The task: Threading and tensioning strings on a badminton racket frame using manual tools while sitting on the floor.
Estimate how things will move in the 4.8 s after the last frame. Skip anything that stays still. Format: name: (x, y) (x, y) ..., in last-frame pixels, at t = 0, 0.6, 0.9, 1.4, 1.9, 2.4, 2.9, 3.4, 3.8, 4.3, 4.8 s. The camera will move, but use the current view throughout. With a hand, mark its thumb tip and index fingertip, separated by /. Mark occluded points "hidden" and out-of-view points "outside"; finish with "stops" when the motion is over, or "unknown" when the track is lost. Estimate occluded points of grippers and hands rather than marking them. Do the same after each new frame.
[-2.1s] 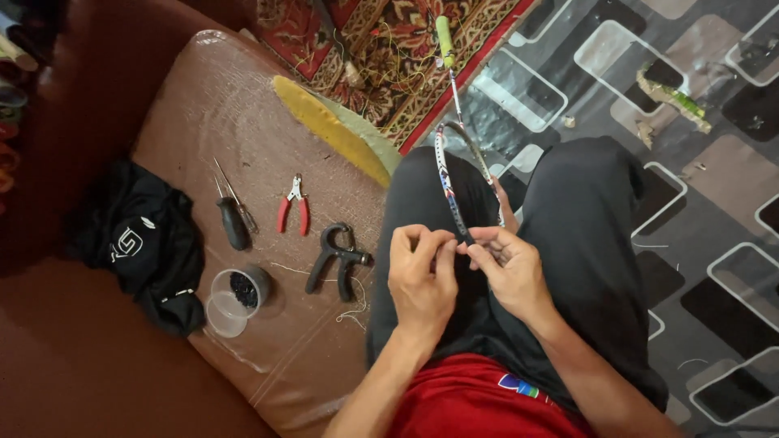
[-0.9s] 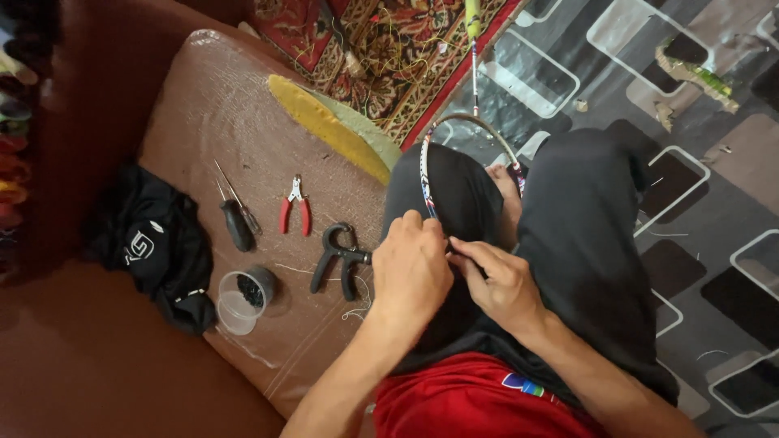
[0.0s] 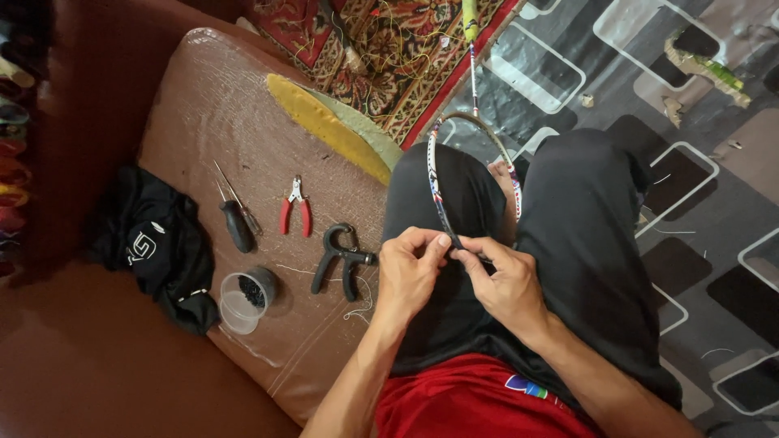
unstrung badminton racket with green grip: (473, 168) (478, 167) (490, 158) (484, 156) (474, 167) (455, 164) (449, 166) (448, 167) (509, 147) (528, 140) (534, 150)
black hand gripper tool: (342, 258) (342, 258) (342, 258) (342, 258) (338, 261) (383, 286) (408, 257) (402, 221) (302, 278) stops
left hand: (445, 237)/(448, 241) (451, 232)/(455, 240) (433, 225)/(445, 226) (380, 257)/(376, 248) (349, 286)/(347, 280) (396, 298)/(375, 264) (407, 274)/(398, 256) (411, 260)/(400, 236) (311, 295)/(299, 285) (349, 278)/(328, 264) (502, 220)/(510, 202)
right hand: (457, 249)/(459, 244) (466, 245)/(466, 242) (479, 224)/(483, 235) (486, 220)/(491, 233) (480, 237)/(475, 228) (456, 246)/(455, 232) (463, 249)/(455, 258) (478, 246)/(471, 243) (558, 193)/(562, 186) (594, 182)/(589, 170) (566, 221)/(555, 212)

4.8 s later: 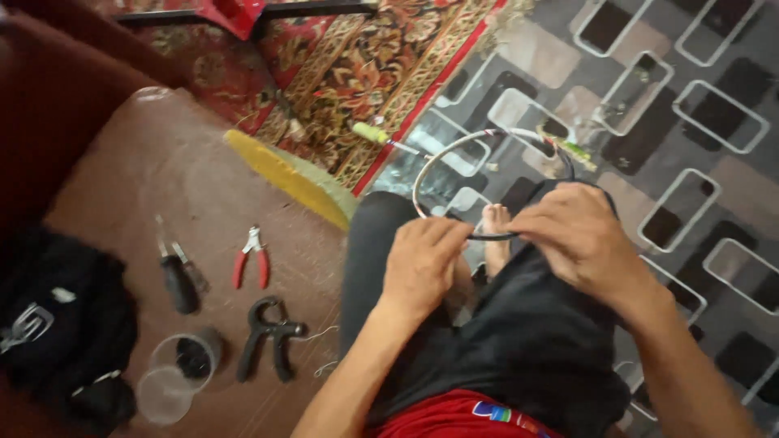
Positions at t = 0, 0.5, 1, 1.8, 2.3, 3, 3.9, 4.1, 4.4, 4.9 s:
unstrung badminton racket with green grip: (487, 183) (518, 207) (505, 183) (461, 156) (473, 160) (473, 160) (479, 159) (478, 160) (476, 161) (471, 158)
red-handled cutting pliers: (252, 257) (252, 257) (252, 257) (255, 252) (464, 230) (523, 206) (528, 213) (533, 216) (528, 215) (518, 203)
left hand: (467, 241)/(471, 227) (541, 263)/(536, 258) (541, 241)/(537, 233) (273, 262)/(236, 257) (475, 239)/(456, 218) (530, 233)/(524, 217) (541, 233)/(528, 233) (548, 235)/(534, 237) (543, 234)/(534, 229) (529, 227)/(533, 212)
right hand: (519, 234)/(510, 227) (583, 245)/(605, 210) (574, 222)/(587, 187) (531, 184)/(546, 145) (544, 183)/(549, 161) (549, 183)/(555, 162) (542, 192)/(545, 180) (544, 193)/(547, 181) (545, 190)/(542, 178) (544, 179)/(538, 169)

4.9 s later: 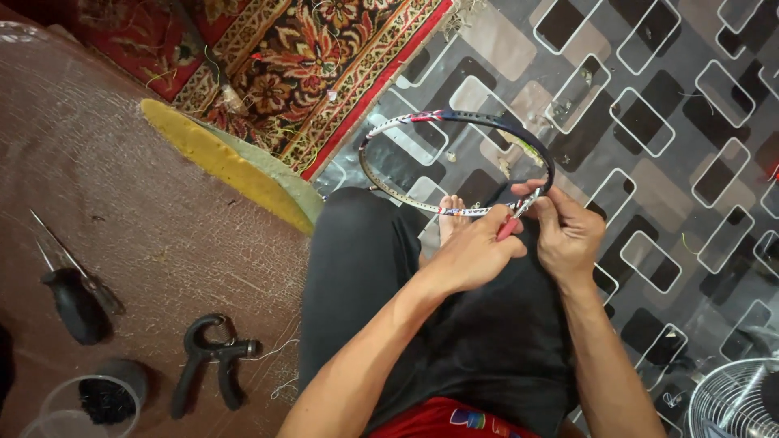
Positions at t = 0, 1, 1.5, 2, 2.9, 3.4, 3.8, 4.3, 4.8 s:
unstrung badminton racket with green grip: (456, 162) (456, 163) (457, 165) (456, 168) (456, 165) (454, 169) (474, 179) (457, 200) (464, 189)
red-handled cutting pliers: (512, 220) (513, 216) (510, 217) (513, 219) (514, 217) (513, 219) (550, 229) (529, 249) (505, 231)
left hand: (529, 249)/(523, 227) (521, 225)/(509, 233) (519, 220)/(502, 228) (519, 220)/(499, 229) (522, 231)/(510, 237) (522, 233)/(501, 233) (579, 238)/(538, 242) (547, 256)/(512, 270) (537, 231)/(513, 250)
right hand: (534, 192)/(527, 180) (531, 193)/(524, 183) (534, 196)/(526, 187) (535, 196)/(526, 189) (536, 193)/(527, 184) (537, 195)/(528, 186) (578, 194)/(568, 179) (557, 220)/(548, 208) (560, 216)/(553, 203)

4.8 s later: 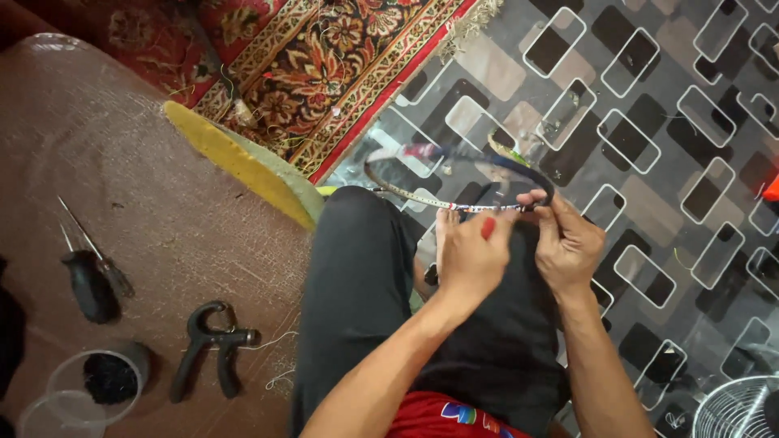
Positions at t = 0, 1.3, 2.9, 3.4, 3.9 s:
unstrung badminton racket with green grip: (453, 180) (436, 123) hidden hidden hidden
red-handled cutting pliers: (492, 219) (117, 242) (125, 239) stops
clear round plastic lid: (61, 419) (61, 419) (60, 419) (5, 429) (92, 373)
left hand: (519, 214)/(498, 235) (199, 235)/(128, 220) outside/(24, 437) outside (141, 366)/(80, 361)
right hand: (541, 203)/(533, 191) (515, 176)/(502, 168) unknown

